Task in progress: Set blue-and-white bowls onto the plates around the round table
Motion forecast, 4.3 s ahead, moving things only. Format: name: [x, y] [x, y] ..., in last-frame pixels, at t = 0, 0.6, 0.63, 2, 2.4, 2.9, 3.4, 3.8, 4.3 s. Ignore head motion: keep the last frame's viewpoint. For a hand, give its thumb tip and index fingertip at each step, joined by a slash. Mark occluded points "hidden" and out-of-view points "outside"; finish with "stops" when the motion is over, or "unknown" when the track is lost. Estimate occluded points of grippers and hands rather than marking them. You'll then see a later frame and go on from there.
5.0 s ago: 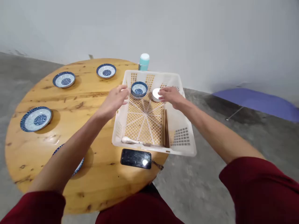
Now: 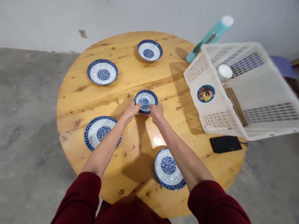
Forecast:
blue-and-white bowl: [146, 101] [145, 100] [145, 100] [178, 166] [179, 166] [180, 168] [180, 168] [176, 169] [176, 169]
left hand: [141, 103]/[142, 102] [136, 100]/[136, 94] [136, 100]/[136, 93] [170, 163]/[172, 155] [150, 154]/[150, 149] [147, 157]/[147, 153] [141, 158]/[142, 153] [127, 173]/[129, 165] outside/[111, 218]
right hand: [148, 107]/[147, 103] [153, 104]/[154, 100] [153, 104]/[154, 100] [189, 173]/[187, 177] [189, 175]/[190, 183] [188, 178]/[190, 186] [192, 180]/[189, 184] [188, 198]/[185, 191] outside

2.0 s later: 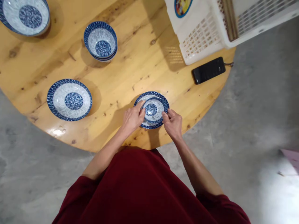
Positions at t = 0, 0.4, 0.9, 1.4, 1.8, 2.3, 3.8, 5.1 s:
blue-and-white bowl: [100, 40] [100, 40] [100, 40] [100, 40] [100, 40] [100, 40] [100, 40] [106, 46]
left hand: [144, 109]/[146, 102] [123, 108]/[124, 104] [121, 112]/[122, 108] [116, 115]/[118, 111] [106, 132]/[109, 125] [103, 175]/[105, 165] [4, 169]/[22, 155] unknown
right hand: [163, 112]/[163, 117] [163, 114]/[165, 120] [163, 117]/[165, 123] [165, 117]/[165, 121] [161, 131]/[161, 128] [167, 160]/[165, 154] [90, 130]/[94, 121] [113, 52]/[116, 51]

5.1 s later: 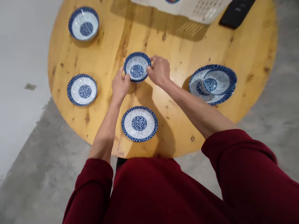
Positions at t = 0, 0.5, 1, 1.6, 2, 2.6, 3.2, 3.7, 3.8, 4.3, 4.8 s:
blue-and-white bowl: [137, 67] [147, 112] [141, 125] [142, 125] [142, 126] [140, 126] [137, 127] stops
blue-and-white bowl: hidden [138, 71] [138, 71] [138, 71] [138, 71] [138, 71] [138, 71] [138, 71] [135, 71] [137, 70] [120, 77]
right hand: [147, 66]/[147, 64] [158, 115]/[159, 112] [150, 130]/[154, 126] [147, 133]/[152, 137] [147, 133]/[150, 136] [146, 132]/[150, 135] [141, 114]/[145, 111] [146, 79]/[149, 76] [146, 76]/[148, 74] [147, 77]/[148, 76] [130, 88]/[132, 87]

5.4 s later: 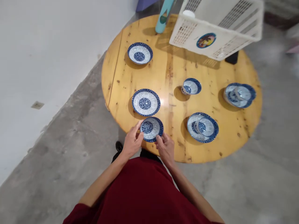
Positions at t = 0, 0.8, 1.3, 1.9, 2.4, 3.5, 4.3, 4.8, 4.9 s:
blue-and-white bowl: [151, 129] [148, 102] [147, 101] [146, 101] [145, 100] stops
blue-and-white bowl: [191, 86] [191, 86] [191, 86] [191, 86] [191, 86] [191, 86] [186, 85] [152, 58] [147, 53]
left hand: [143, 132]/[143, 120] [140, 98]/[142, 101] [142, 94]/[142, 99] [136, 85]/[139, 89] [135, 84]/[135, 88] [139, 85]/[141, 90] unknown
right hand: [157, 135]/[158, 138] [154, 111]/[154, 112] [152, 109]/[154, 112] [148, 109]/[148, 111] [146, 108]/[146, 110] [161, 110]/[163, 113] [183, 92]/[183, 90] [153, 66]/[153, 65] [149, 61]/[148, 61]

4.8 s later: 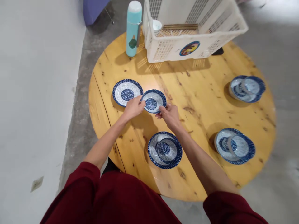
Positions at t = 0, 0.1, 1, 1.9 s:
blue-and-white bowl: [153, 101] [145, 98] [130, 93] [131, 93]
left hand: [144, 101]/[145, 104] [134, 97]/[136, 101] [122, 92]/[124, 93] [123, 89]/[127, 88]
right hand: [159, 109]/[158, 109] [150, 105]/[150, 106] [136, 98]/[137, 98] [139, 97]/[139, 96]

